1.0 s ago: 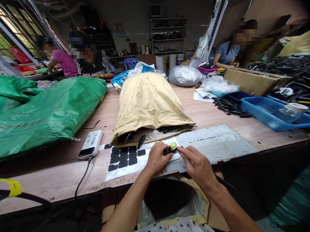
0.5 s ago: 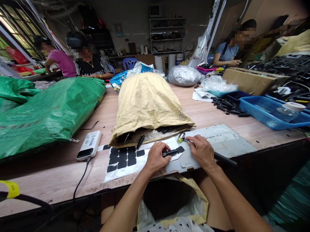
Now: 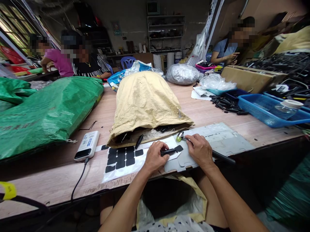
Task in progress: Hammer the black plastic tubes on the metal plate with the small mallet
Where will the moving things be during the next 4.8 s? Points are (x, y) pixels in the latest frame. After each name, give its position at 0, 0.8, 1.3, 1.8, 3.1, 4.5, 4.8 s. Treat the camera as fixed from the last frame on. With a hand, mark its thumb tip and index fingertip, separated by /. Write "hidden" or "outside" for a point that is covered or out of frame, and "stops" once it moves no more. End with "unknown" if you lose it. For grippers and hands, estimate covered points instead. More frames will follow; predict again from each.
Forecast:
small mallet with yellow tip and black handle: (182, 137) (182, 136) (182, 137) (181, 137) (177, 143) (181, 137) (181, 137)
black plastic tube: (139, 140) (139, 140) (139, 140) (148, 143) (169, 150) stops
left hand: (166, 156)/(168, 150) (169, 203)/(171, 194) (172, 190)/(175, 185) (150, 145)/(148, 144) (169, 153)/(169, 150) (167, 151)/(168, 150) (167, 149)/(168, 150)
right hand: (188, 141)/(185, 137) (189, 140)/(185, 137) (188, 141)/(186, 137) (189, 141)/(185, 137) (185, 150)/(179, 143) (188, 141)/(184, 137) (188, 140)/(184, 137)

